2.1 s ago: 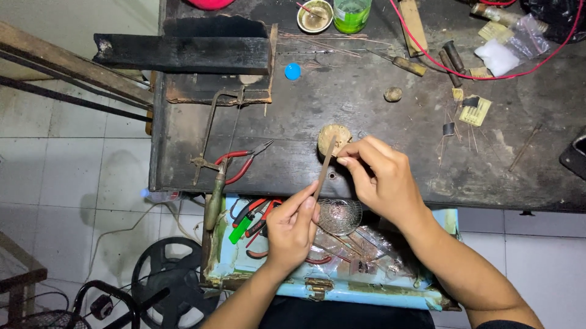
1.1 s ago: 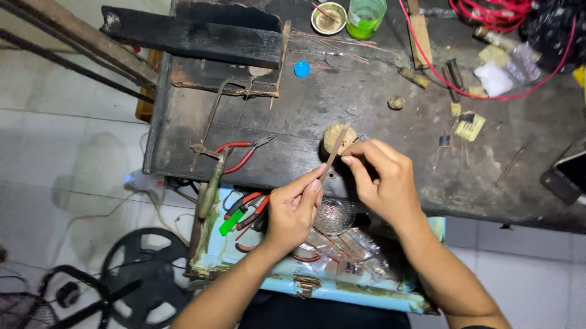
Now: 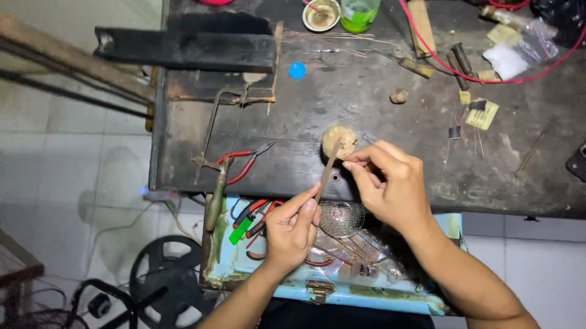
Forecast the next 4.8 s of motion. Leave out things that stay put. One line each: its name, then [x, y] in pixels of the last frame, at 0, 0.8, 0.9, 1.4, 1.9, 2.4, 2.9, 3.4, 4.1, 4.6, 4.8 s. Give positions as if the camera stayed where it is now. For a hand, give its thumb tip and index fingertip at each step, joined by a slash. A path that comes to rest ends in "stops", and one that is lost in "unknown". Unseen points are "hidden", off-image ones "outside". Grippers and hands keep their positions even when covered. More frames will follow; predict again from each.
flat metal hand file: [328, 169] [332, 162] [329, 157] [336, 153] [341, 145] [328, 157] [351, 192] [353, 192] [344, 184] stops
tiny copper wire piece: [341, 161] [341, 158] [340, 159] [340, 156] [341, 155] [334, 192] hidden hidden hidden hidden hidden
left hand: [311, 204]/[320, 186] [317, 197]/[325, 181] [315, 193]/[324, 179] [321, 187]/[330, 172] [325, 183]/[334, 167] [327, 199]/[331, 188] [337, 225]/[346, 216] [338, 226]/[345, 211] [335, 222]/[338, 205] stops
right hand: [350, 162]/[348, 163] [350, 159]/[349, 161] [351, 160]/[349, 162] [351, 159]/[348, 163] [350, 157]/[349, 163] [344, 189]/[336, 194] [412, 171]/[404, 166] [406, 162]/[398, 155] [410, 165]/[400, 159] stops

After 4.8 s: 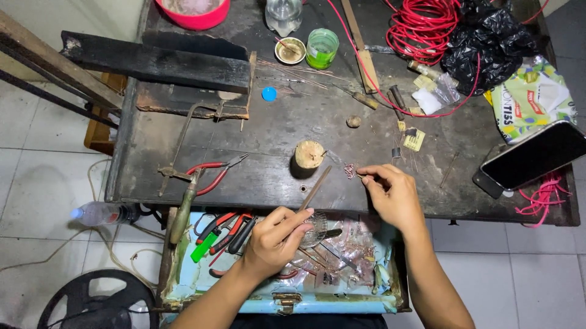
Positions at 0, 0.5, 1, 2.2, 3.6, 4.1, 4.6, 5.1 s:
flat metal hand file: [315, 190] [314, 188] [290, 180] [293, 177] [293, 186] [294, 189] [300, 176] [303, 168]
tiny copper wire piece: hidden hidden [303, 210] [304, 217] [311, 170] stops
left hand: [308, 227]/[311, 210] [309, 227]/[309, 208] [299, 215]/[298, 208] [295, 218]/[303, 216] [278, 215]/[287, 197] [280, 223]/[286, 205] [288, 212]/[292, 192] [293, 195]/[301, 180]
right hand: [366, 179]/[359, 172] [365, 177]/[358, 173] [313, 211]/[305, 210] [309, 222]/[308, 220] [321, 174]/[317, 172] [317, 168]/[312, 169] stops

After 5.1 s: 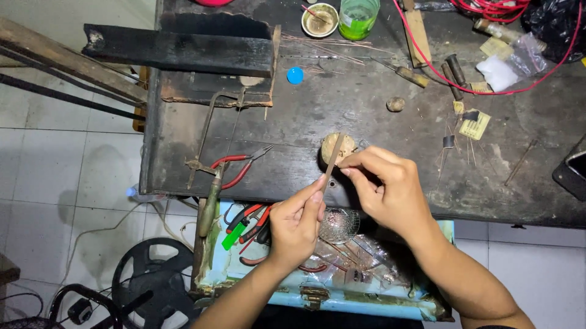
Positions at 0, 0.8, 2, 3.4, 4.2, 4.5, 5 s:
flat metal hand file: [331, 165] [328, 166] [329, 173] [338, 160] [319, 183] [316, 182] [339, 187]
tiny copper wire piece: [338, 167] [340, 167] [343, 167] [342, 164] [342, 160] [344, 159] [339, 227]
left hand: [319, 195]/[328, 180] [314, 198]/[321, 179] [315, 204]/[320, 184] [323, 197]/[332, 181] [300, 213]/[311, 192] [302, 202]/[312, 185] [333, 228]/[336, 225]
right hand: [345, 166]/[339, 168] [350, 171]/[347, 169] [349, 170]/[350, 174] [348, 167]/[344, 175] [347, 163]/[346, 180] [350, 160]/[347, 177] [344, 228]/[343, 236]

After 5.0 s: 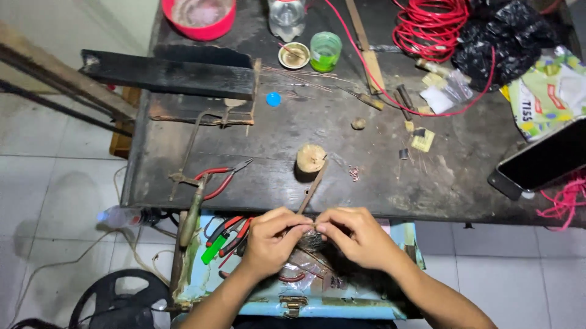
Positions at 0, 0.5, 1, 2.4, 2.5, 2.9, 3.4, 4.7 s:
flat metal hand file: [312, 189] [326, 208] [322, 204] [287, 184] [288, 183] [289, 182] [281, 181] [291, 182]
left hand: [309, 226]/[311, 222] [306, 238]/[319, 230] [302, 235]/[318, 225] [292, 216]/[298, 213] [292, 216]/[299, 213] [292, 215]/[299, 216] stops
right hand: [318, 225]/[318, 233] [371, 178]/[365, 173] [366, 172]/[359, 169] [304, 218]/[306, 217] [305, 217]/[306, 217] [307, 216]/[305, 214] [302, 218]/[302, 218] [299, 216]/[297, 232]

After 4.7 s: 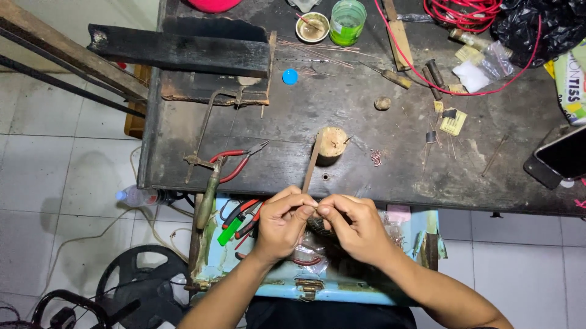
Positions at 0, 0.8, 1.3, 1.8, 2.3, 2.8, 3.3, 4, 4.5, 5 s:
flat metal hand file: [311, 166] [318, 180] [322, 170] [326, 159] [321, 157] [326, 156] [327, 158] [317, 167] [306, 167] [324, 152]
tiny copper wire piece: [317, 207] [334, 157] [334, 157] [335, 157] [333, 157] [333, 157] [334, 158] [335, 158] [338, 157] [335, 199]
left hand: [311, 205]/[316, 205] [304, 218]/[309, 196] [312, 207]/[316, 188] [315, 195]/[320, 175] [311, 192]/[315, 170] [317, 185]/[322, 165] [315, 190]/[323, 173] [303, 203]/[307, 182] [293, 202]/[296, 182] [328, 202]/[333, 191]
right hand: [320, 203]/[318, 220] [340, 158]/[339, 158] [343, 157]/[341, 161] [345, 159]/[343, 161] [342, 157]/[345, 159] [342, 157]/[345, 162] [343, 158]/[344, 162] [340, 159]/[344, 166] [341, 159]/[339, 167] [338, 204]/[337, 202]

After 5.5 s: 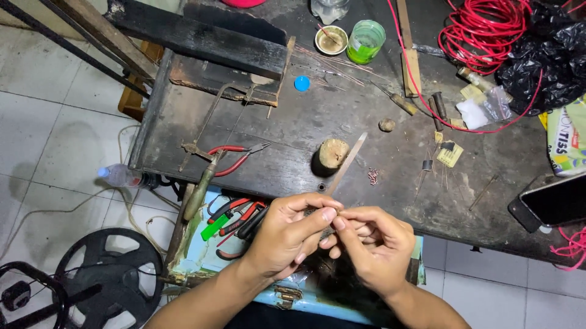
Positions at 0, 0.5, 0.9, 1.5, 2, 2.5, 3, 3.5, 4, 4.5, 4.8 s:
flat metal hand file: [342, 171] [341, 167] [335, 166] [318, 178] [326, 172] [338, 164] [332, 176] [353, 213] [358, 220] stops
tiny copper wire piece: [338, 212] [338, 208] [335, 205] [337, 174] [337, 171] [338, 170] [327, 212] [342, 250] [348, 258] [349, 261] [348, 255]
left hand: [332, 213]/[340, 211] [332, 208]/[342, 207] [328, 208]/[338, 206] [301, 217]/[303, 192] [309, 207]/[314, 187] [322, 194]/[331, 179] [320, 210]/[328, 209] [330, 242]/[339, 242] [333, 248]/[344, 249] [336, 252]/[345, 253] [334, 246]/[344, 247]
right hand: [335, 221]/[338, 221] [338, 214]/[343, 213] [337, 211]/[344, 210] [347, 180]/[343, 178] [343, 176]/[341, 179] [344, 175]/[336, 178] [334, 212]/[328, 221] [351, 254]/[345, 257] [357, 266]/[352, 260] [358, 270]/[348, 272] [355, 265]/[356, 259]

